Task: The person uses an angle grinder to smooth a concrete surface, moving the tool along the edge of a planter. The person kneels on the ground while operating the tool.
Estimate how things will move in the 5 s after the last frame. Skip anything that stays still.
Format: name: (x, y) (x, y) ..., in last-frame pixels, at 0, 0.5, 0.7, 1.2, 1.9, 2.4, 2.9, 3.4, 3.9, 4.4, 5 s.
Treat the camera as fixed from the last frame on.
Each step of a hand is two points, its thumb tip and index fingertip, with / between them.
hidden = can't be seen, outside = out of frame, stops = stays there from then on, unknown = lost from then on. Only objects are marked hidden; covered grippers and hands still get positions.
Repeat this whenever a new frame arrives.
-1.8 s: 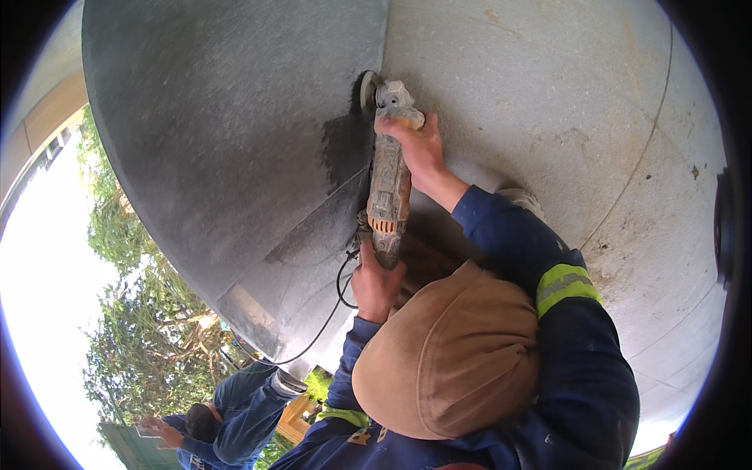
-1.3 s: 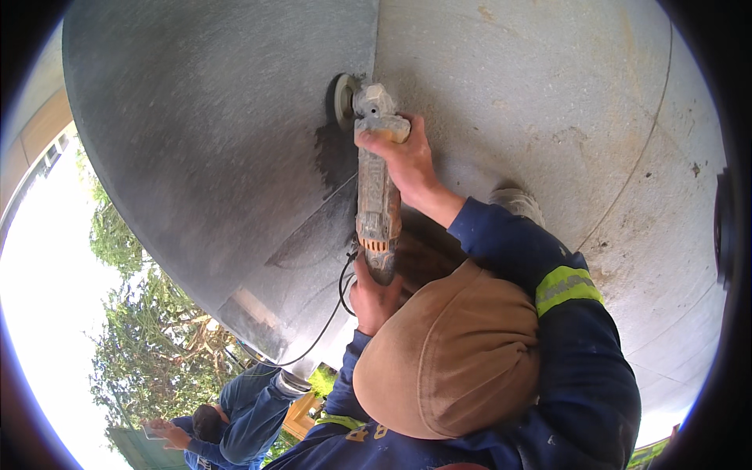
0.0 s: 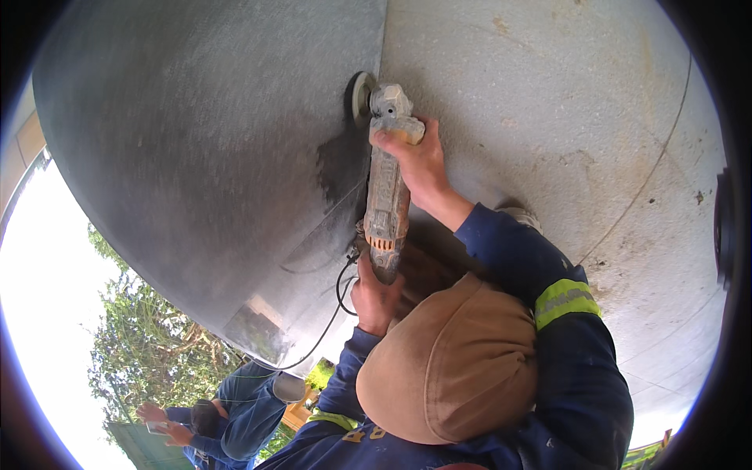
dusty orange angle grinder: (387, 182) (382, 186) (376, 192) (384, 189) (383, 191) (378, 205) (381, 203) (383, 201) (386, 191) (383, 200) (375, 208)
left hand: (398, 276)/(366, 250) (396, 276)/(364, 256) (393, 278)/(360, 257) (396, 279)/(364, 255) (397, 279)/(365, 254) (396, 287)/(366, 268) (398, 287)/(365, 265) (397, 285)/(364, 264) (394, 282)/(364, 257) (395, 289)/(362, 267) (392, 289)/(362, 269)
right hand: (376, 135)/(403, 122) (372, 143)/(397, 126) (366, 148)/(392, 125) (375, 145)/(401, 127) (371, 150)/(399, 128) (367, 166)/(394, 140) (371, 158)/(397, 137) (373, 156)/(399, 137) (376, 147)/(403, 134) (371, 159)/(399, 138) (361, 168)/(393, 139)

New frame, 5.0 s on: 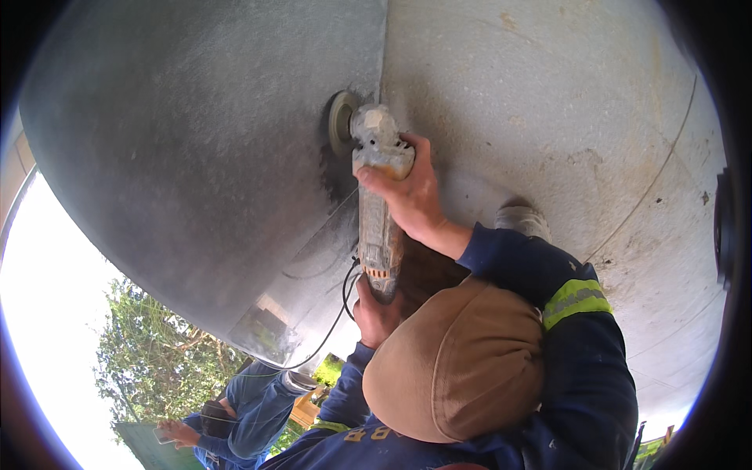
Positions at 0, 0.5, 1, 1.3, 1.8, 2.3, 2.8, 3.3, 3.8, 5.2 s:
dusty orange angle grinder: (377, 208) (377, 207) (392, 189) (385, 200) (381, 214) (376, 213) (381, 200) (382, 192) (376, 201) (457, 209)
left hand: (396, 289)/(365, 269) (395, 288)/(363, 268) (401, 280)/(369, 255) (401, 285)/(367, 263) (405, 296)/(372, 280) (397, 292)/(364, 275) (395, 287)/(364, 266) (392, 277)/(362, 255) (393, 277)/(363, 259) (434, 291)/(407, 264)
right hand: (362, 170)/(394, 138) (363, 168)/(393, 139) (381, 142)/(408, 127) (378, 153)/(403, 134) (369, 178)/(395, 148) (364, 174)/(392, 143) (369, 163)/(398, 138) (370, 159)/(398, 134) (366, 171)/(394, 139) (481, 168)/(478, 141)

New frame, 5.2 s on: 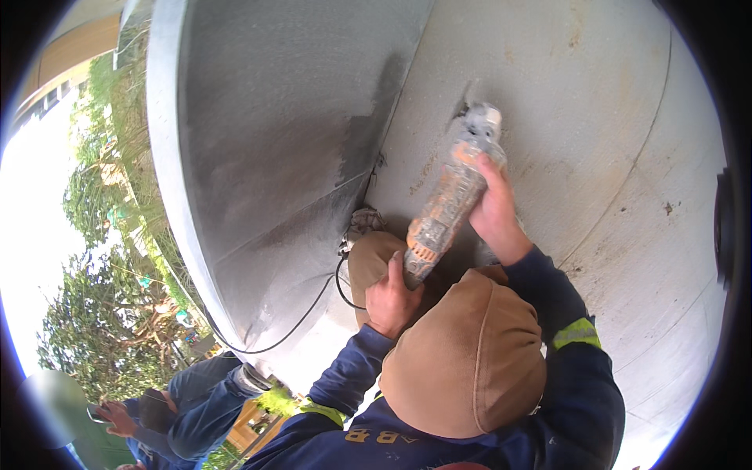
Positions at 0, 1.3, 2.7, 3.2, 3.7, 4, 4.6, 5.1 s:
dusty orange angle grinder: (452, 197) (458, 336) (443, 258) (452, 245) (456, 239) (438, 276) (455, 259) (455, 251)
left hand: (419, 282)/(398, 249) (442, 384)/(411, 341) unknown
right hand: (479, 156)/(477, 143) (461, 298)/(463, 194) (437, 213)/(433, 201) (462, 199)/(451, 191) (471, 193)/(450, 185) (458, 209)/(424, 197) (474, 224)/(431, 197) (473, 211)/(434, 203)

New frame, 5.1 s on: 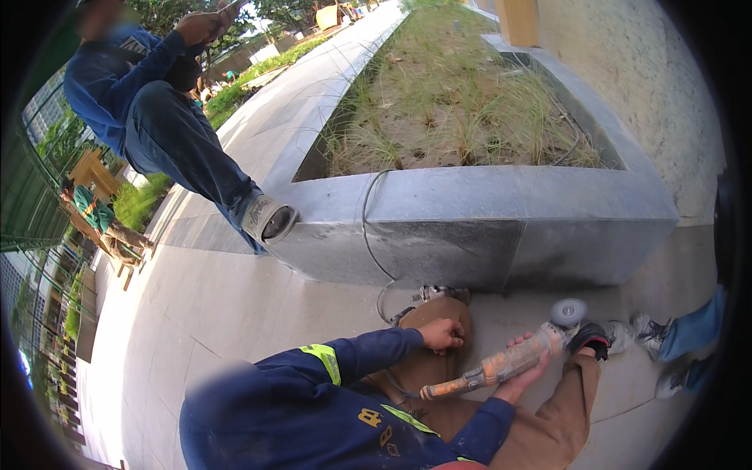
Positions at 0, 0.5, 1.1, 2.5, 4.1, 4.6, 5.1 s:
left hand: (460, 341)/(460, 336) (460, 340)/(461, 335) (351, 341)/(354, 338) unknown
right hand: (549, 352)/(534, 334) (547, 351)/(532, 335) (555, 353)/(545, 329) (545, 353)/(533, 334) (537, 346)/(519, 331) (548, 349)/(531, 335) (542, 345)/(525, 331)

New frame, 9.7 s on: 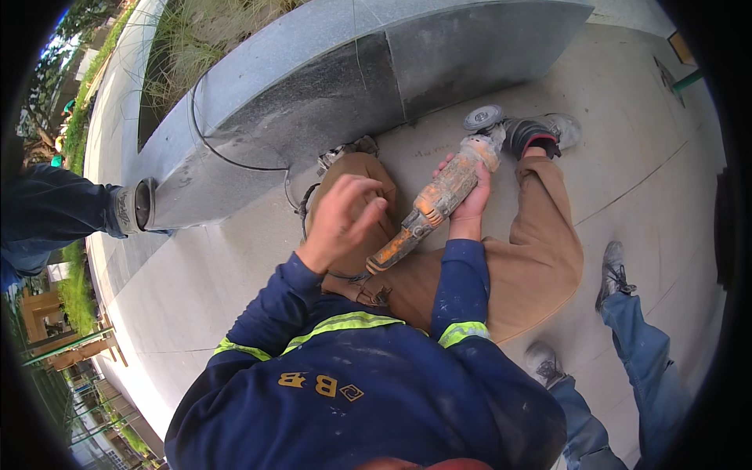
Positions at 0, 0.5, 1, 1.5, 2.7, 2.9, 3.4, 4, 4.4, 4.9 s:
dusty orange angle grinder: (442, 196) (432, 191) (423, 185) (417, 195) (377, 170) (378, 171) (379, 169) (377, 168) stops
left hand: (370, 200)/(366, 183) (405, 243)/(394, 214) (388, 245)/(380, 221) (393, 228)/(382, 222) (355, 208)/(333, 179) (356, 208)/(335, 181) (356, 207)/(337, 181) (357, 207)/(337, 179) (351, 205)/(331, 179) (350, 206)/(331, 177)
right hand: (482, 167)/(460, 154) (461, 163)/(445, 158) (438, 162)/(441, 162) (438, 165)/(446, 168) (402, 152)/(393, 150) (401, 152)/(392, 151) (402, 152)/(393, 150) (401, 150)/(394, 150) (396, 144)/(399, 151) (398, 144)/(399, 151)

